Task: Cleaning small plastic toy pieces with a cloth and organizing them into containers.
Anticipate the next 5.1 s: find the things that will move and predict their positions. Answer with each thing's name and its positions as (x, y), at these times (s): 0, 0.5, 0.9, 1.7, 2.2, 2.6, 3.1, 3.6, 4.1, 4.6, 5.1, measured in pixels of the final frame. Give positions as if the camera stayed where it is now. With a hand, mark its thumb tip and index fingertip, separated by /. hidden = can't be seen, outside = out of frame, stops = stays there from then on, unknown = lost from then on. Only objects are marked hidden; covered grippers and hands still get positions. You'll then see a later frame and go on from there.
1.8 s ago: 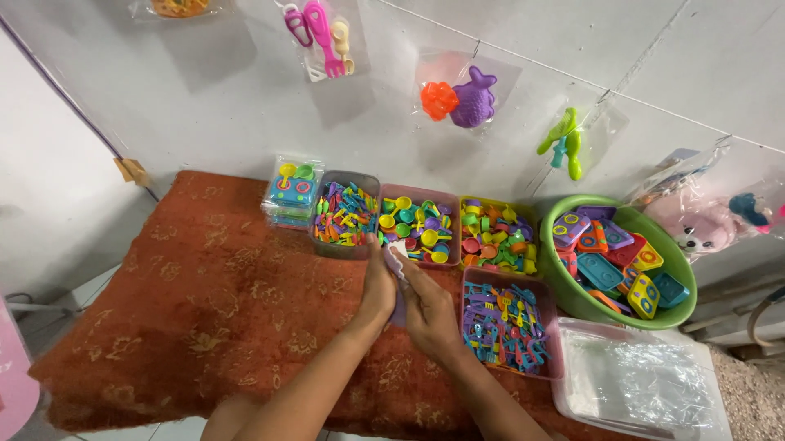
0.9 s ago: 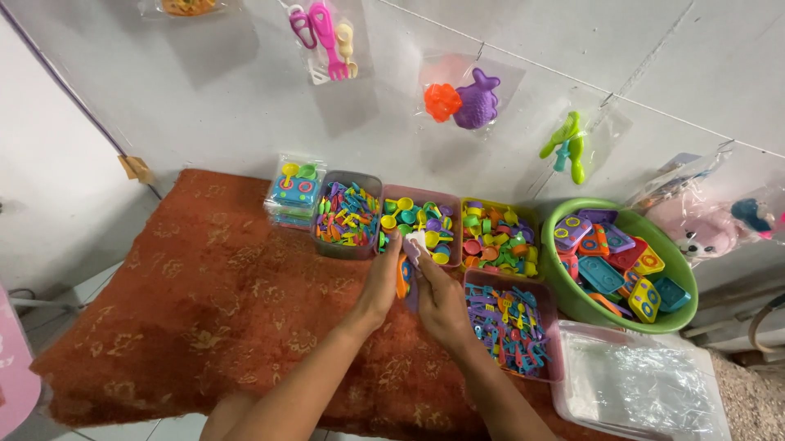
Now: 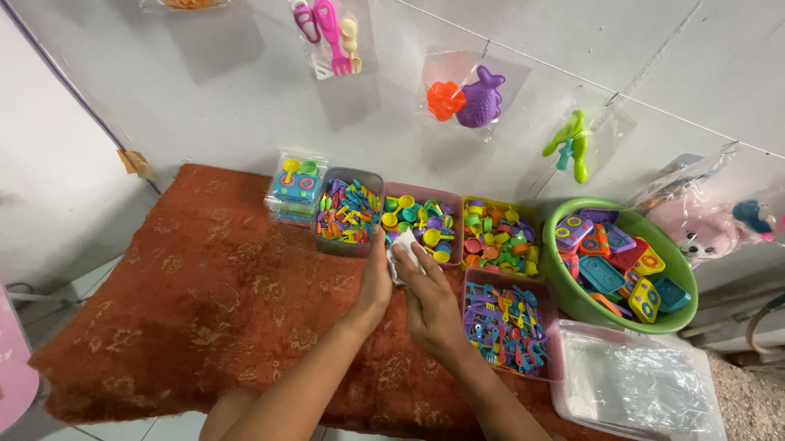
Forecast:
orange toy stove: (389, 265) (380, 259) (388, 260) (406, 264) (384, 246) (413, 253) (422, 254) (423, 259) (413, 254) (407, 252) (406, 265)
white wiping cloth: (401, 254) (407, 252) (408, 252) (416, 240) (408, 247) (431, 245) (437, 245) (443, 244) (425, 247) (418, 256) (414, 258)
left hand: (377, 220)/(394, 228) (343, 223)/(382, 223) (374, 224)/(398, 230) (385, 232)/(411, 230) (350, 224)/(384, 217) (413, 240)/(420, 225) (434, 273)/(432, 230) (429, 280)/(437, 237) (428, 258)/(422, 223) (413, 242)/(405, 226) (404, 235)/(397, 242)
right hand: (410, 280)/(387, 263) (414, 279)/(390, 259) (410, 278)/(387, 256) (426, 266)/(411, 234) (408, 280)/(390, 251) (438, 264)/(432, 229) (450, 257)/(436, 229) (459, 257)/(440, 231) (415, 289)/(429, 233) (415, 278)/(417, 249) (408, 282)/(413, 249)

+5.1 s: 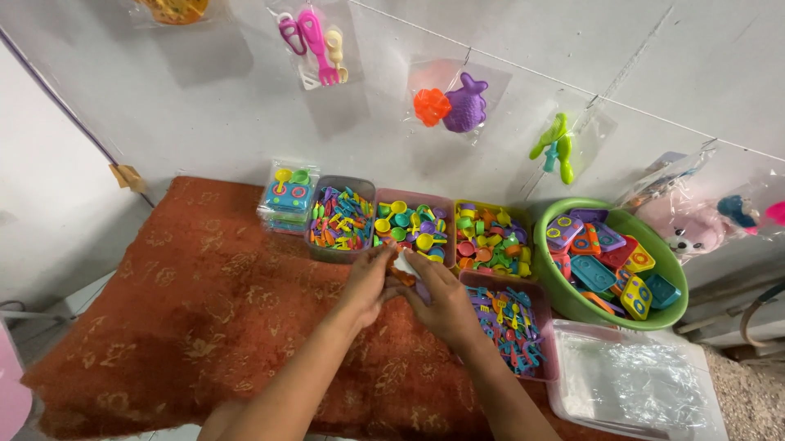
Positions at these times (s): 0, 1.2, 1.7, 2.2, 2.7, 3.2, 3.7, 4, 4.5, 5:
orange toy stove: (399, 271) (406, 258) (402, 256) (395, 266) (399, 272) (384, 257) (383, 263) (391, 264) (397, 266) (400, 270)
white wiping cloth: (405, 263) (428, 247) (409, 250) (395, 262) (405, 251) (398, 254) (393, 257) (399, 253) (404, 254) (411, 256)
left hand: (395, 240)/(390, 248) (423, 276)/(397, 225) (398, 239)/(397, 227) (389, 234)/(405, 252) (382, 231)/(409, 241) (355, 232)/(385, 238) (353, 225)/(384, 231) (368, 232)/(388, 234) (375, 233)/(392, 229) (392, 226)/(409, 230)
right hand: (400, 287)/(404, 254) (432, 258)/(424, 241) (413, 270)/(404, 247) (404, 275)/(392, 253) (412, 266)/(402, 242) (389, 285)/(376, 264) (395, 274)/(388, 247) (403, 266)/(397, 242) (408, 265)/(401, 244) (421, 260)/(405, 250)

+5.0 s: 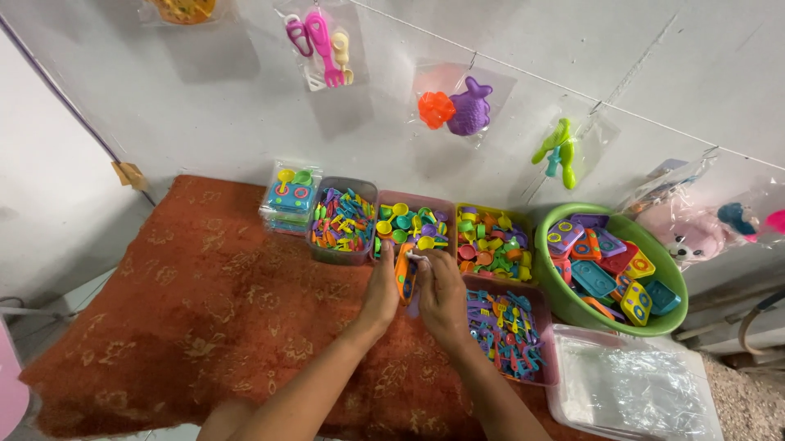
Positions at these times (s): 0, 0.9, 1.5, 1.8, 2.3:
orange toy stove: (404, 271) (381, 259) (383, 254) (390, 265) (383, 257)
left hand: (397, 227)/(413, 231) (345, 233)/(385, 230) (368, 227)/(390, 233) (386, 248)/(389, 238) (371, 245)/(376, 234)
right hand: (424, 261)/(409, 251) (402, 274)/(388, 271) (391, 283)/(379, 267) (399, 275)/(391, 253) (402, 280)/(391, 267)

